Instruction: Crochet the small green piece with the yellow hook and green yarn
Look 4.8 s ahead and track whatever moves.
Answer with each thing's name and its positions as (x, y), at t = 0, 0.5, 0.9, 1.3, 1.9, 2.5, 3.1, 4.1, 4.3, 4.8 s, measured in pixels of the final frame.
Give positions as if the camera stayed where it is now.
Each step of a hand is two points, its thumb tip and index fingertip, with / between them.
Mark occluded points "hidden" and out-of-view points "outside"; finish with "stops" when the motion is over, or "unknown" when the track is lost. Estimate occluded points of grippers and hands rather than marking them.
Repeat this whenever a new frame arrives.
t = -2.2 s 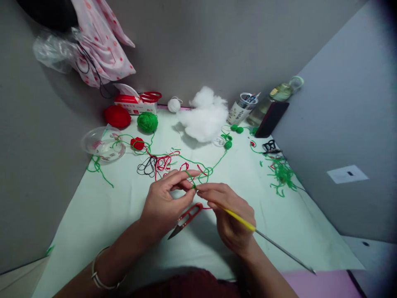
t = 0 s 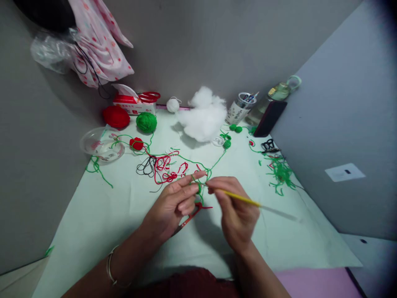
yellow crochet hook: (242, 199) (245, 191) (240, 180) (246, 188) (240, 193) (243, 180) (250, 185) (256, 207) (249, 193) (246, 180)
small green crochet piece: (199, 188) (199, 189) (201, 190) (201, 189) (201, 190) (199, 191) (199, 192) (191, 182) (202, 190) (197, 189)
right hand: (215, 189)/(205, 185) (221, 185)/(212, 186) (227, 177)/(216, 181) (222, 184)/(212, 187) (215, 186)/(207, 186) (227, 178)/(217, 184) (229, 185)/(217, 190) (226, 195)/(214, 191) (225, 187)/(214, 189) (231, 180)/(219, 184)

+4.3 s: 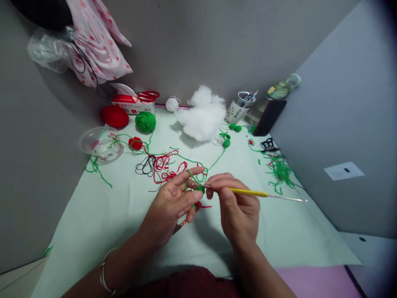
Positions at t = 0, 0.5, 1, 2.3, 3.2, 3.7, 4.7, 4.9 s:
yellow crochet hook: (247, 192) (245, 179) (244, 181) (247, 184) (239, 189) (239, 202) (245, 183) (250, 189)
left hand: (205, 190)/(204, 169) (200, 188)/(200, 174) (200, 188)/(201, 173) (201, 184)/(198, 175) (203, 193)/(195, 160) (212, 195)/(200, 165) (204, 194)/(195, 164) (205, 193)/(195, 164)
right hand: (223, 186)/(212, 188) (229, 179)/(217, 184) (224, 179)/(214, 181) (227, 179)/(218, 182) (216, 188)/(206, 194) (213, 193)/(204, 192) (228, 182)/(217, 186) (230, 187)/(218, 189)

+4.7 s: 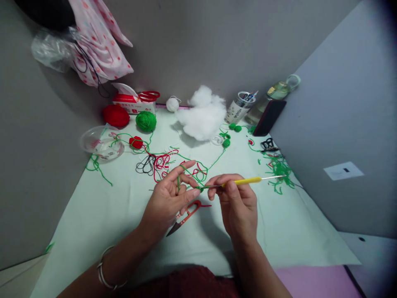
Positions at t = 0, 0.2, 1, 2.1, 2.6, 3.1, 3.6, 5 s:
yellow crochet hook: (244, 181) (249, 187) (229, 234) (238, 193) (241, 190) (252, 201) (253, 199) (246, 208)
green yarn strand: (185, 169) (185, 169) (186, 171) (191, 177) (187, 174) (187, 176) (189, 178) (186, 176)
left hand: (204, 192)/(196, 163) (205, 192)/(195, 163) (210, 195)/(198, 165) (206, 190)/(206, 176) (205, 192)/(201, 171) (202, 192)/(201, 172) (201, 187)/(203, 174) (202, 194)/(199, 172)
right hand: (228, 180)/(217, 184) (230, 185)/(218, 187) (206, 202)/(198, 197) (214, 186)/(206, 186) (215, 187)/(209, 185) (224, 194)/(214, 194) (223, 191)/(212, 190) (217, 199)/(206, 195)

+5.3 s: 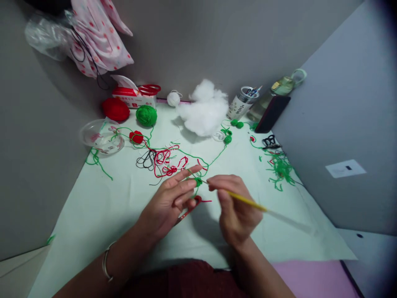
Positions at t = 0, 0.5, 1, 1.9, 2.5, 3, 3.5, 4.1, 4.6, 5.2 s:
yellow crochet hook: (246, 201) (216, 217) (240, 176) (238, 192) (238, 189) (242, 190) (241, 193) (252, 200) (215, 231) (216, 216)
small green crochet piece: (197, 181) (195, 181) (200, 185) (202, 189) (200, 189) (206, 188) (206, 188) (199, 189) (199, 187) (194, 182)
left hand: (201, 181)/(204, 169) (202, 180)/(203, 168) (203, 185)/(202, 169) (205, 189)/(206, 169) (206, 187)/(204, 171) (206, 189)/(202, 168) (207, 189)/(202, 167) (199, 187)/(196, 167) (205, 193)/(197, 167) (200, 182)/(200, 168)
right hand: (216, 189)/(205, 184) (201, 189)/(194, 182) (220, 176)/(210, 178) (215, 184)/(206, 185) (215, 183)/(208, 182) (215, 183)/(209, 183) (215, 185)/(209, 183) (221, 193)/(210, 191) (201, 197)/(191, 191) (204, 189)/(196, 182)

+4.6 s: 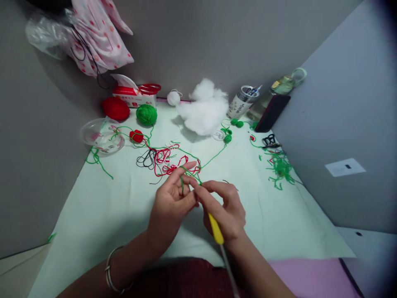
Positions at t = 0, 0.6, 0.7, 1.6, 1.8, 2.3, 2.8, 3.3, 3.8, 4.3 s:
yellow crochet hook: (215, 228) (216, 214) (232, 198) (245, 177) (241, 172) (240, 172) (249, 201) (246, 204) (249, 196) (233, 196)
left hand: (205, 191)/(197, 165) (200, 180)/(201, 166) (200, 179)/(203, 170) (201, 181)/(202, 164) (201, 182)/(203, 168) (201, 184)/(201, 168) (194, 184)/(198, 165) (192, 185)/(199, 168) (198, 179)/(199, 166) (200, 178)/(202, 166)
right hand: (201, 195)/(192, 190) (204, 188)/(196, 180) (209, 185)/(201, 179) (224, 175)/(213, 177) (227, 172)/(218, 176) (227, 171)/(216, 176) (218, 191)/(207, 188) (214, 192)/(202, 189) (218, 186)/(208, 181) (210, 183)/(202, 176)

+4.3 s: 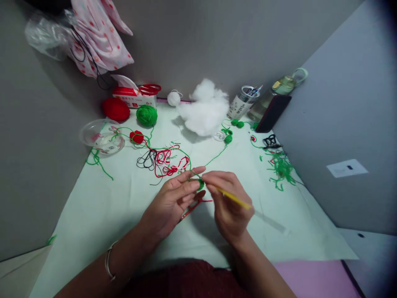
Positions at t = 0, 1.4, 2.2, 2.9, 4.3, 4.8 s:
yellow crochet hook: (234, 199) (249, 196) (241, 187) (235, 182) (184, 160) (194, 168)
small green crochet piece: (200, 184) (196, 185) (199, 185) (199, 186) (163, 171) (173, 176)
green yarn strand: (192, 172) (186, 170) (189, 169) (189, 175) (155, 163) (163, 167)
left hand: (201, 180)/(203, 168) (198, 185)/(199, 167) (204, 186)/(204, 167) (204, 186)/(201, 181) (168, 164)/(159, 166) (177, 169)/(170, 173)
right hand: (211, 185)/(203, 178) (219, 189)/(208, 188) (214, 180)/(205, 179) (211, 179)/(204, 181) unknown

